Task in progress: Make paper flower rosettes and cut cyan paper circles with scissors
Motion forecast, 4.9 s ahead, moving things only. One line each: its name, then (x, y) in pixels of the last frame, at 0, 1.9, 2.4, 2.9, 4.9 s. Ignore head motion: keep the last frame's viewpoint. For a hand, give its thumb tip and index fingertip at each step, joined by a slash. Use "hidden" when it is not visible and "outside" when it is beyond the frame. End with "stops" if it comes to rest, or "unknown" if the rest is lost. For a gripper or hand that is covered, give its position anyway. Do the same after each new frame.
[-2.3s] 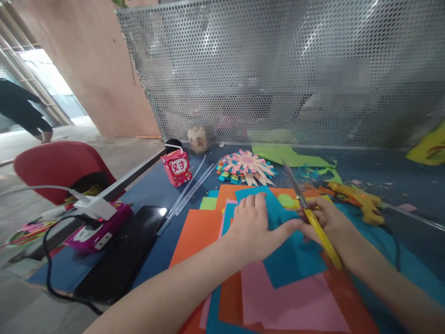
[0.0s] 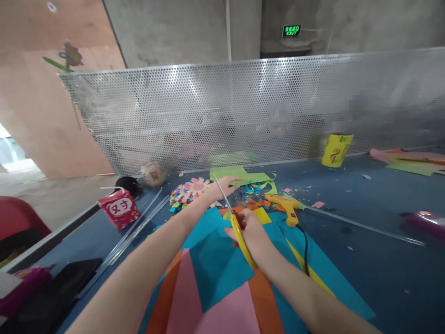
scissors with yellow and red handles: (233, 217) (233, 236) (235, 237) hidden (244, 233)
small cyan paper piece: hidden hidden (212, 251) (212, 253) (218, 259)
left hand: (243, 183)/(243, 180) (210, 255)/(221, 245) (210, 251)/(208, 248) (215, 262)/(214, 247) (216, 263)/(224, 255)
right hand: (224, 216)/(225, 214) (207, 252)/(221, 236) (215, 251)/(221, 237) unknown

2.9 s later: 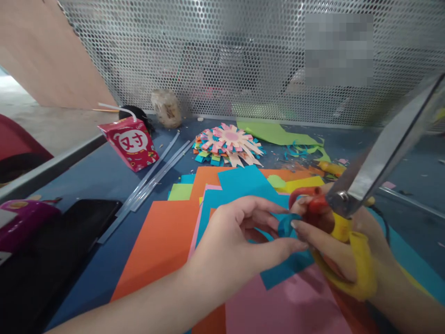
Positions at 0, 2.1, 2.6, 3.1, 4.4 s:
scissors with yellow and red handles: hidden (342, 207) (337, 205) (332, 203) (361, 199)
small cyan paper piece: (287, 225) (280, 229) (278, 230) (281, 229) (292, 232)
left hand: (303, 242)/(286, 217) (284, 237)/(288, 226) (282, 238)/(262, 246) (296, 231)/(277, 251) (293, 215)/(291, 237)

